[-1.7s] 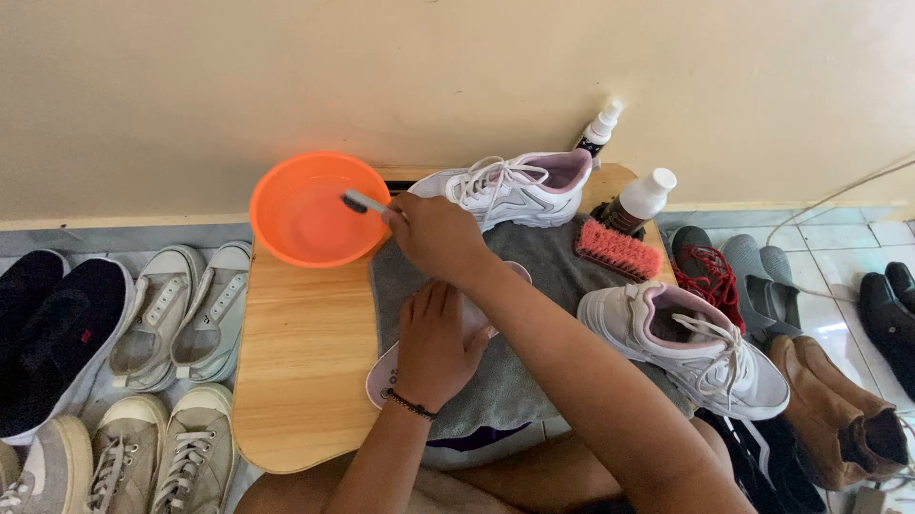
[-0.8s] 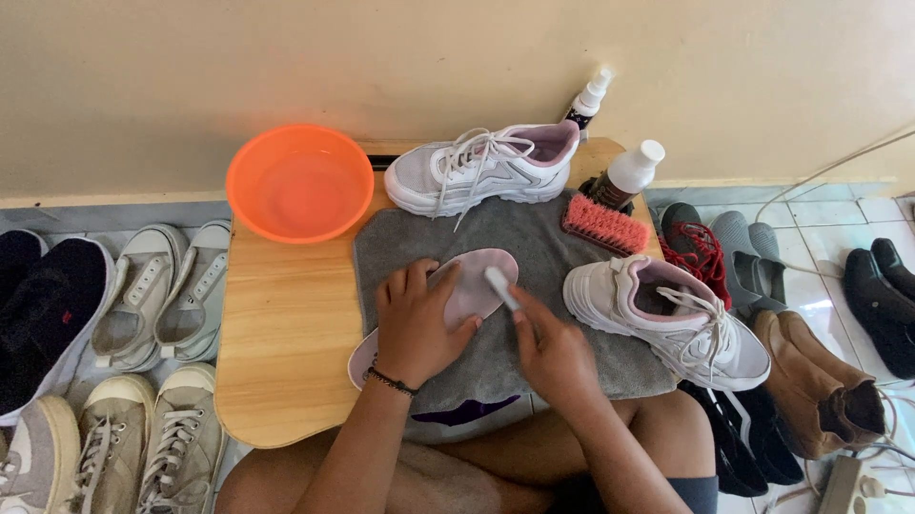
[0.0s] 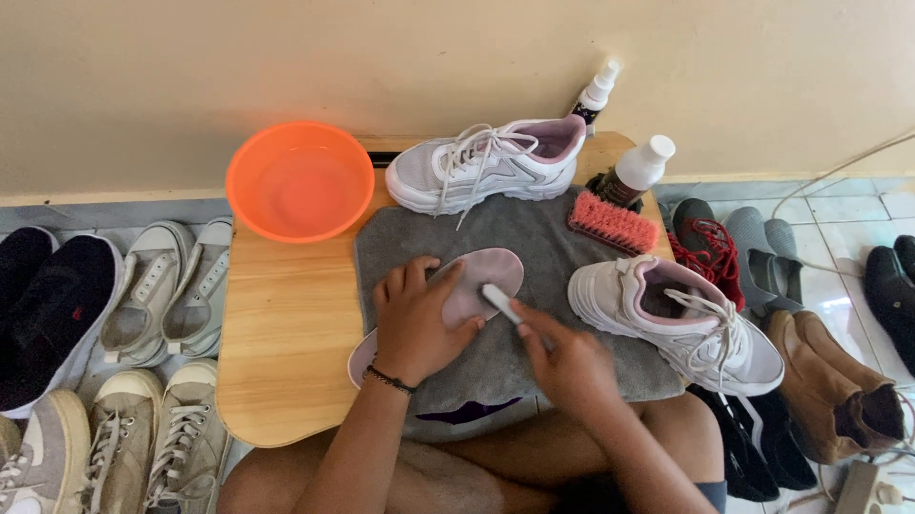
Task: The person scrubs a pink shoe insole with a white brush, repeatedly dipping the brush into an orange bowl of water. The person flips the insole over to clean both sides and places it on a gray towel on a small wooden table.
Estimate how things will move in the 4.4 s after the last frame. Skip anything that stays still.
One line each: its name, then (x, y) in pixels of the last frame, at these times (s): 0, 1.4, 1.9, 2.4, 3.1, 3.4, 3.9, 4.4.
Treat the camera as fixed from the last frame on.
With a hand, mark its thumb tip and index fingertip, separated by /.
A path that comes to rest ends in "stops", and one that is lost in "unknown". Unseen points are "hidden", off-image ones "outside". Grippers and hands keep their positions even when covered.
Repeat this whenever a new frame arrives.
white toothbrush-style brush: (508, 308) (498, 322) (513, 302) (489, 304) (510, 304) (513, 317) (510, 303) (496, 306)
right hand: (533, 332)/(518, 309) (518, 345)/(505, 328) (534, 325)/(520, 305) (510, 328)/(497, 310) (529, 325)/(518, 304) (533, 341)/(523, 322) (529, 326)/(519, 305) (517, 332)/(506, 319)

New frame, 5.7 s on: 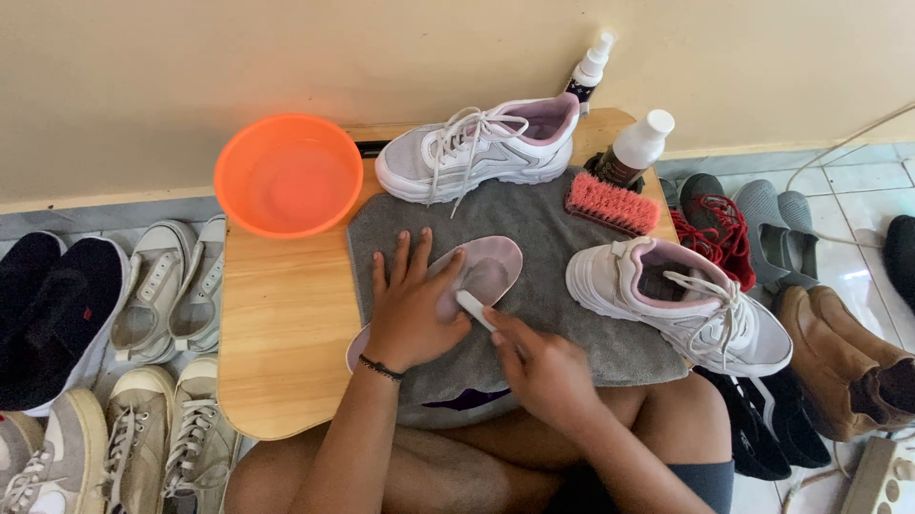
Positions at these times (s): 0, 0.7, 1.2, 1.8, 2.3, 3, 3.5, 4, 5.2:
white toothbrush-style brush: (480, 314) (486, 297) (487, 314) (495, 281) (475, 300) (489, 287) (476, 300) (491, 286) (324, 173)
left hand: (458, 320)/(459, 255) (460, 318)/(461, 254) (460, 318)/(460, 255) (460, 317)/(458, 252) (460, 318)/(455, 250) (461, 321)/(456, 251) (462, 319)/(457, 251) (460, 321)/(455, 251) (457, 313)/(442, 242)
right hand: (505, 339)/(490, 320) (504, 320)/(494, 307) (511, 338)/(499, 321) (512, 301)/(505, 287) (496, 325)/(484, 304) (504, 308)/(497, 289) (498, 325)/(484, 303) (513, 306)/(503, 292) (342, 173)/(343, 174)

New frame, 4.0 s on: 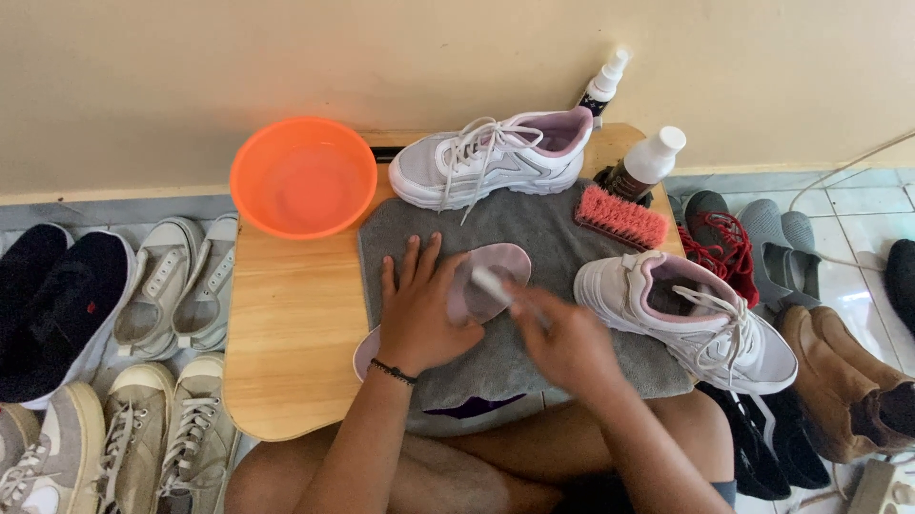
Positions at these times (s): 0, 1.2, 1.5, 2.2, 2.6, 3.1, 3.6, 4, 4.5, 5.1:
white toothbrush-style brush: (500, 291) (338, 176) (381, 193) (489, 301) (485, 294) (490, 306) (513, 295) (514, 316) (501, 324) (503, 316)
left hand: (468, 325)/(464, 256) (466, 318)/(452, 247) (468, 319)/(452, 250) (476, 322)/(454, 255) (476, 324)/(453, 264) (476, 323)/(454, 265) (478, 325)/(454, 262) (482, 324)/(453, 262) (478, 325)/(454, 262) (475, 325)/(443, 273)
right hand: (522, 312)/(512, 298) (356, 177)/(356, 178) (405, 191)/(389, 197) (507, 335)/(499, 306) (505, 321)/(494, 300) (513, 336)/(500, 319) (536, 324)/(526, 297) (538, 347)/(528, 322) (524, 360)/(514, 333) (525, 343)/(513, 327)

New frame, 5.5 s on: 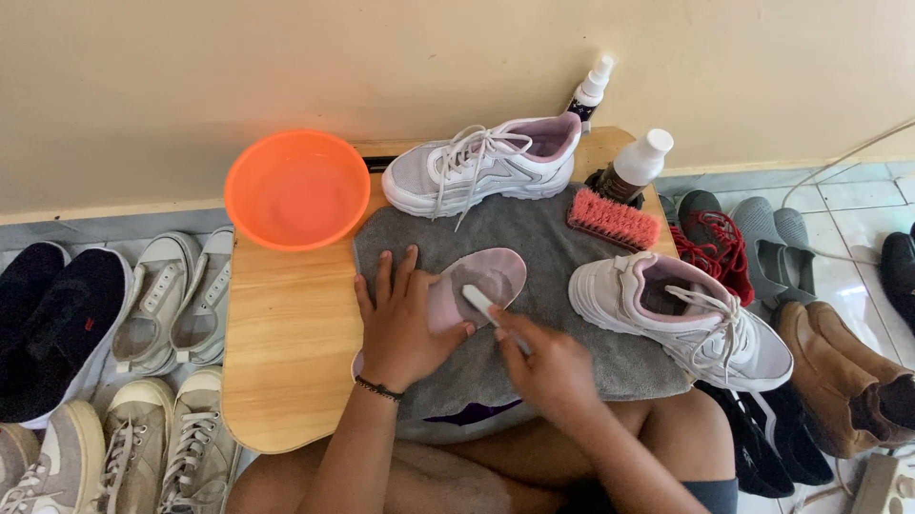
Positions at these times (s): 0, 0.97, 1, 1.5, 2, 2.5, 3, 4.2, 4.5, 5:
white toothbrush-style brush: (488, 308) (461, 296) (460, 297) (494, 283) (495, 275) (484, 268) (484, 282) (474, 263) (467, 277) (488, 278)
pink shoe insole: (445, 310) (444, 310) (443, 309) (443, 311) (443, 307) (434, 297) stops
left hand: (467, 330)/(435, 284) (467, 327)/(432, 285) (468, 326)/(431, 285) (468, 331)/(431, 286) (453, 340)/(422, 285) (450, 323)/(430, 264) stops
right hand: (505, 337)/(497, 321) (483, 320)/(476, 303) (475, 325)/(469, 308) (510, 304)/(498, 281) (512, 288)/(513, 276) (507, 244)/(515, 257) (503, 254)/(511, 265) (494, 236)/(500, 245) (484, 244)/(487, 255) (507, 245)/(514, 255)

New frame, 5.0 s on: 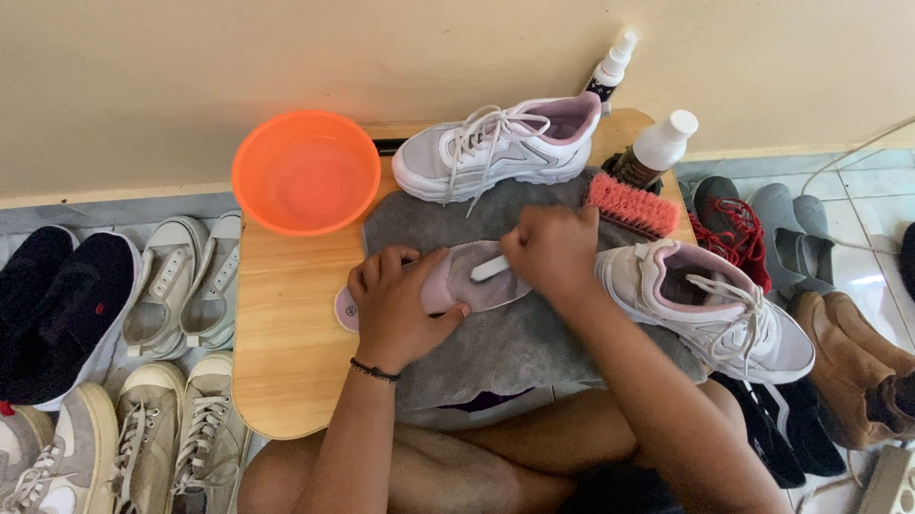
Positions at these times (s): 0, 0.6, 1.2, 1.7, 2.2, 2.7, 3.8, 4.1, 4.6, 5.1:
white toothbrush-style brush: (497, 266) (492, 292) (480, 272) (481, 250) (489, 236) (484, 238) (492, 255) (507, 222) (460, 177) (347, 162)
pink shoe insole: (437, 284) (439, 283) (439, 284) (436, 284) (437, 286) (438, 286) (439, 286) (451, 299) (466, 318) (470, 336)
left hand: (463, 310)/(444, 251) (452, 318)/(446, 252) (446, 304)/(445, 252) (447, 305)/(445, 252) (446, 304)/(442, 252) (446, 305)/(439, 254) (448, 306)/(441, 256) (454, 312)/(433, 277) (446, 311)/(439, 301) (456, 336)/(444, 336)
right hand: (519, 232)/(526, 243) (520, 256)/(525, 270) (501, 239)/(507, 250) (506, 219)/(513, 232) (519, 206)/(521, 220) (511, 207)/(515, 222) (521, 224)/(525, 241) (536, 189)/(537, 216) (476, 189)/(487, 175) (367, 163)/(372, 151)

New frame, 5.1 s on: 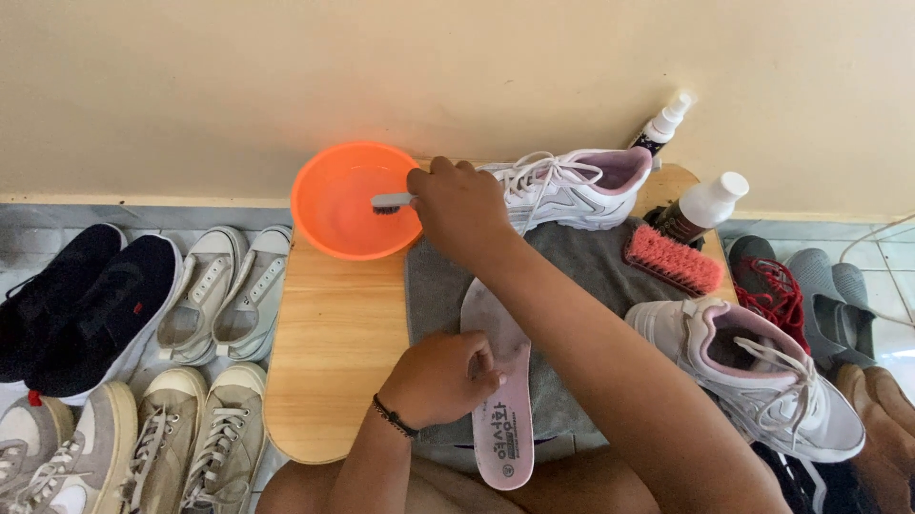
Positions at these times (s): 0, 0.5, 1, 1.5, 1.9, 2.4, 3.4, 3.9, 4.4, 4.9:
white toothbrush-style brush: (402, 198) (397, 191) (432, 195) (545, 315) (521, 294) (527, 292) (527, 302) (529, 313) (534, 324) (542, 335)
pink shoe insole: (506, 381) (503, 380) (514, 365) (493, 334) stops
left hand: (492, 380)/(480, 378) (483, 334)/(480, 319) (515, 402)/(509, 354) (544, 426)/(531, 354) (538, 419)/(525, 350) (538, 416)/(529, 355) stops
right hand: (421, 201)/(426, 190) (411, 193)/(425, 190) (460, 199)/(455, 201) (557, 343)/(553, 309) (541, 326)/(532, 296) (543, 323)/(537, 293) (540, 329)/(534, 301) (544, 340)/(536, 313) (550, 349)/(541, 324) (559, 362)/(547, 335)

